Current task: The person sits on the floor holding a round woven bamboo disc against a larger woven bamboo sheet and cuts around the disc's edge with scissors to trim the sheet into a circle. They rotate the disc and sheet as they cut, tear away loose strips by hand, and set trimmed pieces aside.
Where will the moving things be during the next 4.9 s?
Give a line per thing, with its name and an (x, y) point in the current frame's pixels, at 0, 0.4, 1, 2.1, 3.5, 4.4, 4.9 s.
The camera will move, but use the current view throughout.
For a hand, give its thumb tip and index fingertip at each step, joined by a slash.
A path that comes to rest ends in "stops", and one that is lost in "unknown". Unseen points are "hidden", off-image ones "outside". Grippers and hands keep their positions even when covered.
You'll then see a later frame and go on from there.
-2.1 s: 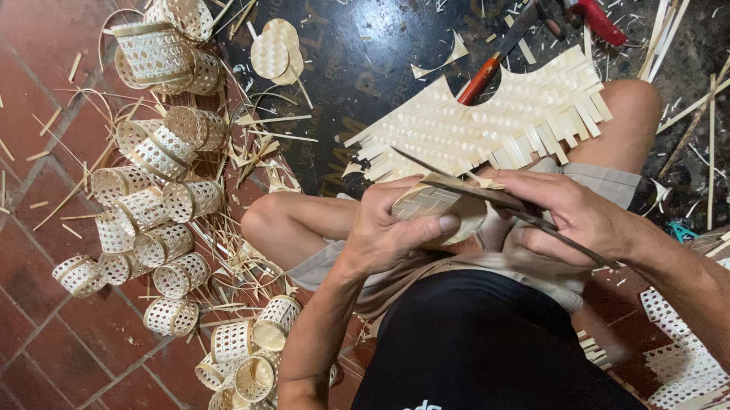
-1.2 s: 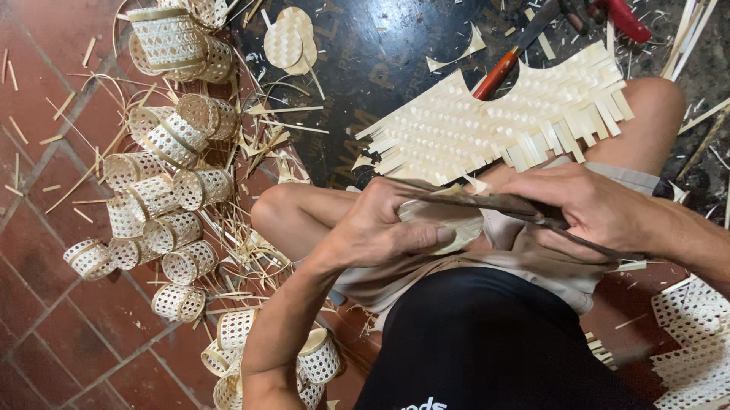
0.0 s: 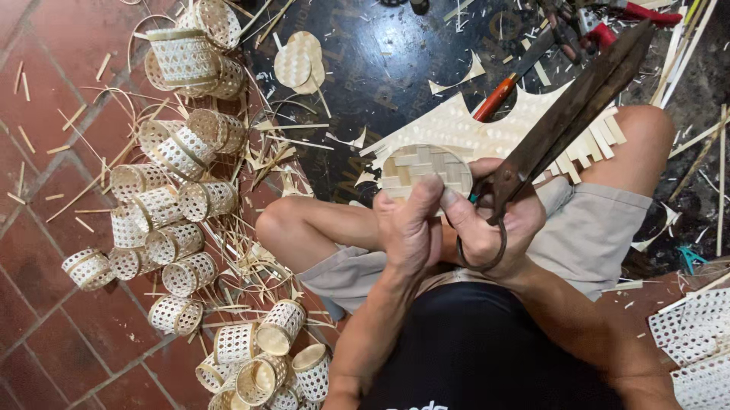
large metal scissors: (527, 159) (467, 190) (484, 200) (517, 156) (658, 169) (652, 190) (724, 203)
large woven bamboo sheet: (490, 139) (490, 139) (490, 139) (490, 139) (490, 139) (507, 144) (545, 92)
round woven template disc: (425, 179) (416, 190) (419, 199) (417, 182) (587, 194) (572, 216) (605, 184)
thin woven bamboo circle: hidden hidden hidden (433, 186) (299, 73) stops
left hand: (430, 186)/(430, 168) (418, 191)/(417, 181) (428, 200)/(429, 187) (421, 190)/(425, 186) (284, 92)/(328, 84) (451, 116)/(436, 120) (455, 117)/(459, 88)
right hand: (451, 196)/(469, 172) (459, 226)/(454, 171) (489, 230)/(473, 202) (495, 190)/(488, 168) (615, 197)/(629, 179) (600, 217)/(615, 196) (652, 201)/(677, 181)

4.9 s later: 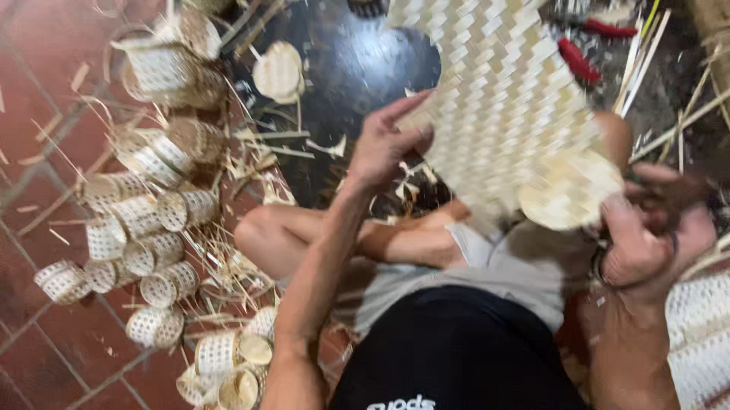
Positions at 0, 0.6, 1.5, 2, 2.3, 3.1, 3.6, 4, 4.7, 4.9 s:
large metal scissors: (673, 205) (500, 190) (497, 189) (471, 213) (474, 216) (474, 217) (479, 216) (493, 214) (480, 223) (466, 211)
large woven bamboo sheet: (508, 102) (512, 173) (510, 179) (507, 180) (506, 180) (505, 177) (504, 178) (501, 173) (380, 115) (394, 124)
round woven template disc: (568, 189) (475, 221) (474, 224) hidden hidden hidden hidden hidden (416, 163) (422, 176)
left hand: (427, 126)/(431, 98) (457, 213)/(459, 192) (459, 212)/(456, 196) (461, 212)/(462, 198) (463, 215)/(463, 202) (480, 217)/(487, 209) (484, 215)/(475, 207) (482, 215)/(480, 207) (398, 167)/(406, 164) (406, 176)/(415, 172)
right hand: (610, 205)/(632, 186) (496, 207)/(507, 194) (483, 215)/(505, 195) (465, 248)/(490, 207) (470, 245)/(490, 208) (468, 244)/(493, 211) (470, 244)/(496, 211) (486, 245)/(512, 212) (463, 242)/(460, 207) (450, 240)/(446, 197)

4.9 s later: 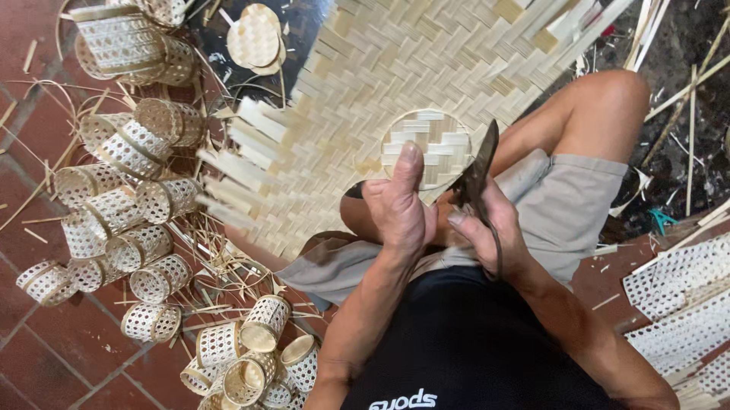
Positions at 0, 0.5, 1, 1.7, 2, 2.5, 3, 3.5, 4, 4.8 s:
large metal scissors: (474, 184) (477, 197) (478, 202) (470, 221) (468, 219) (473, 223) (471, 222) (470, 221) (470, 225) (487, 231)
large woven bamboo sheet: (394, 91) (386, 100) (387, 112) (381, 120) (376, 116) (381, 130) (362, 132) (385, 128) (399, 122) (399, 125)
round woven template disc: (425, 149) (423, 159) (425, 177) (415, 192) (416, 198) (422, 203) (411, 203) (420, 213) (421, 214) (435, 227)
left hand: (409, 151)/(418, 145) (413, 163)/(415, 163) (410, 180)/(414, 174) (406, 188)/(408, 180) (411, 191)/(416, 187) (417, 195)/(422, 186) (405, 197)/(408, 205) (420, 205)/(425, 201) (423, 205)/(430, 195) (439, 221)/(451, 209)
right hand: (458, 217)/(452, 171) (462, 233)/(455, 207) (469, 246)/(457, 204) (462, 254)/(459, 244) (465, 259)/(458, 244) (474, 260)/(469, 251) (488, 263)/(465, 257) (485, 258)/(443, 228) (483, 267)/(449, 238) (492, 274)/(475, 252)

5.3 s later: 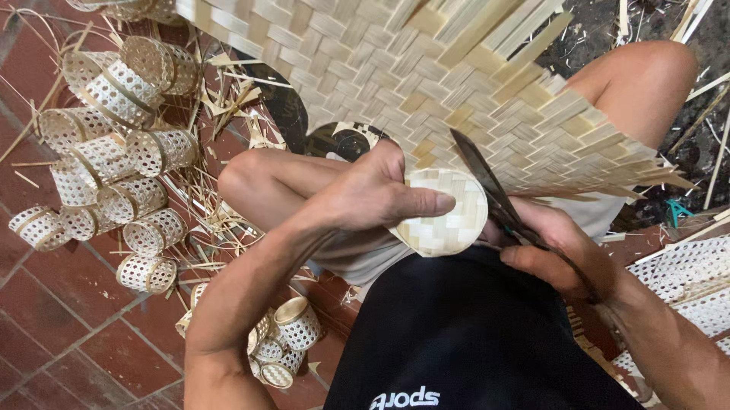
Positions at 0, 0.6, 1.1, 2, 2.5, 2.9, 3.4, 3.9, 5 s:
large metal scissors: (502, 211) (506, 211) (550, 231) (615, 92) (573, 94) (486, 190) (489, 169) (496, 171) (498, 179)
large woven bamboo sheet: (428, 91) (447, 84) (434, 85) outside outside (482, 18) (604, 55) (628, 61) (657, 121)
round woven template disc: (441, 212) (442, 214) (390, 171) (464, 126) (439, 98) (378, 82) (429, 138) (436, 150) (434, 171)
left hand: (447, 207)/(458, 194) (449, 207)/(401, 200) (399, 158)/(348, 170) (391, 176)/(448, 134) (447, 108)/(447, 86) (389, 91)/(381, 71) (438, 152)/(438, 133) (448, 160)/(451, 142) (445, 185)/(455, 155)
right hand: (507, 260)/(487, 233) (506, 248)/(499, 235) (575, 261)/(544, 240) (500, 137)/(535, 102) (474, 122)/(516, 88) (473, 223)/(456, 192) (474, 217)/(458, 153) (481, 226)/(464, 185) (494, 232)/(485, 213)

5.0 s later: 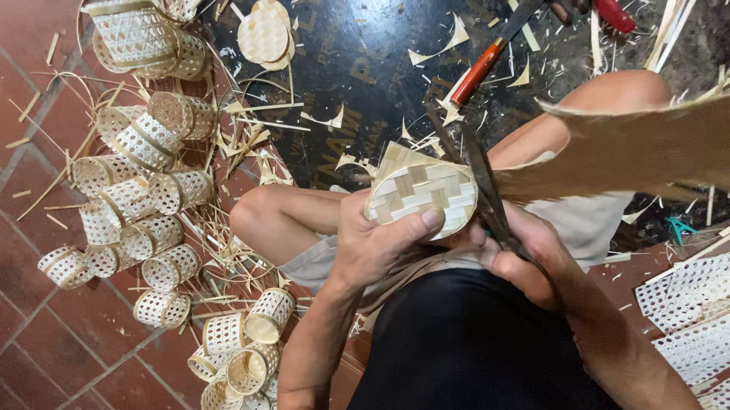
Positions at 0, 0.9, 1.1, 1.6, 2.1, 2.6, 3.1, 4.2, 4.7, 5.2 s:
large metal scissors: (488, 205) (492, 218) (491, 217) (495, 228) (491, 227) (486, 220) (538, 172) (489, 209) (480, 182) (482, 194)
large woven bamboo sheet: (616, 148) (537, 212) (491, 184) (498, 198) (497, 196) (485, 189) (435, 112) (488, 132) (497, 187) (492, 168)
round woven template disc: (423, 200) (423, 214) (425, 219) (424, 226) (425, 239) (420, 246) (401, 181) (381, 137) (419, 175) (419, 185)
left hand: (434, 212)/(442, 184) (430, 232)/(440, 213) (429, 237)/(437, 215) (425, 247)/(432, 231) (417, 260)/(423, 241) (410, 266)/(424, 245) (401, 199)/(410, 182) (386, 136)/(380, 117) (430, 174)/(432, 152) (434, 190)/(438, 168)
right hand: (488, 255)/(479, 237) (496, 264)/(472, 228) (499, 268)/(474, 228) (495, 264)/(473, 230) (497, 262)/(467, 219) (507, 261)/(478, 219) (504, 223)/(498, 198) (466, 231)/(465, 190) (464, 235)/(450, 206) (484, 248)/(463, 210)

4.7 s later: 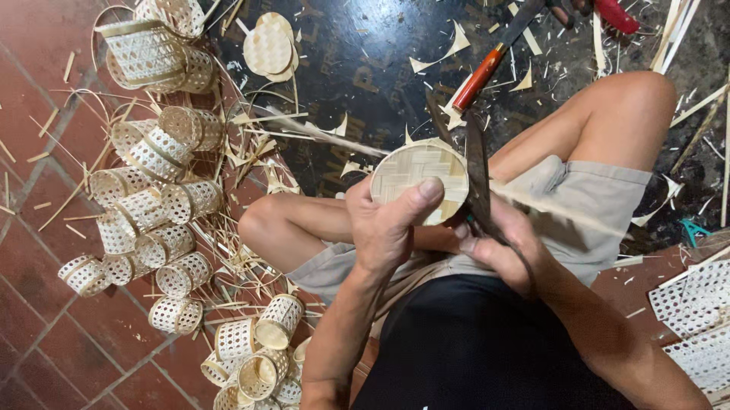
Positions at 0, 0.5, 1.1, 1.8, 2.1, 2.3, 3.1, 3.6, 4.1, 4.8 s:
large metal scissors: (478, 194) (481, 204) (489, 214) (508, 230) (511, 239) (516, 238) (547, 254) stops
large woven bamboo sheet: (502, 191) (497, 173) (493, 172) (509, 178) (491, 170) (466, 125) (466, 125) (466, 125) (473, 119) (495, 101)
round woven template disc: (420, 184) (420, 194) (429, 215) (435, 241) (440, 254) (442, 255) (480, 198) (499, 188) (492, 203) (530, 177)
thin woven bamboo circle: hidden hidden hidden hidden hidden hidden (442, 195) (248, 68) (213, 94) (213, 94)
left hand: (431, 184)/(433, 161) (435, 199)/(439, 177) (446, 220)/(449, 196) (448, 254)/(456, 226) (455, 268)/(465, 241) (453, 271)/(465, 228) (456, 195)/(458, 184) (350, 106)/(339, 105) (389, 135)/(382, 123) (444, 172)/(449, 162)
right hand: (468, 242)/(453, 213) (488, 255)/(466, 217) (494, 254)/(487, 240) (517, 268)/(495, 221) (527, 274)/(503, 230) (529, 272)/(510, 234) (516, 216)/(514, 192) (511, 195)/(510, 181) (505, 209)/(505, 196) (553, 163)/(553, 160)

